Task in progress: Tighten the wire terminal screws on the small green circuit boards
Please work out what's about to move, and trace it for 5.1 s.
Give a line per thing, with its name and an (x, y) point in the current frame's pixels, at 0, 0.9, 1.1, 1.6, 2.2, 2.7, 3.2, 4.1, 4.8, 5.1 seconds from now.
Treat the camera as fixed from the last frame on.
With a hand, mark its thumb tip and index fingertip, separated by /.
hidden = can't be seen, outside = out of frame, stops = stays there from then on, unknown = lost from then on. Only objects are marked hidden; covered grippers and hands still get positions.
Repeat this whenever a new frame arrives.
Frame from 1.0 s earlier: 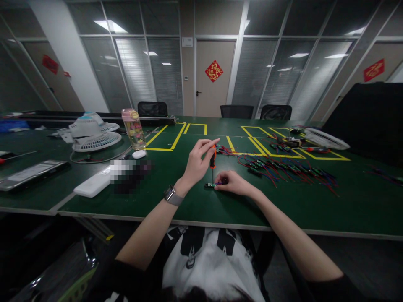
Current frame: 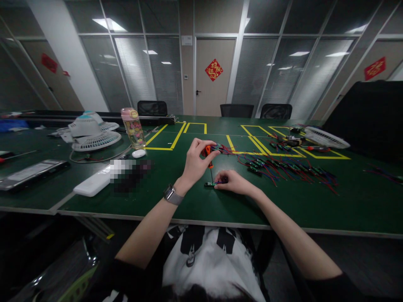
left hand: (218, 151)/(218, 144) (218, 151)/(217, 144) (214, 147)/(221, 138) (213, 146)/(221, 139) (213, 147)/(220, 139) (215, 148)/(221, 139) (214, 148)/(221, 139) (211, 146)/(220, 137) (217, 149)/(219, 143) (211, 145)/(219, 138)

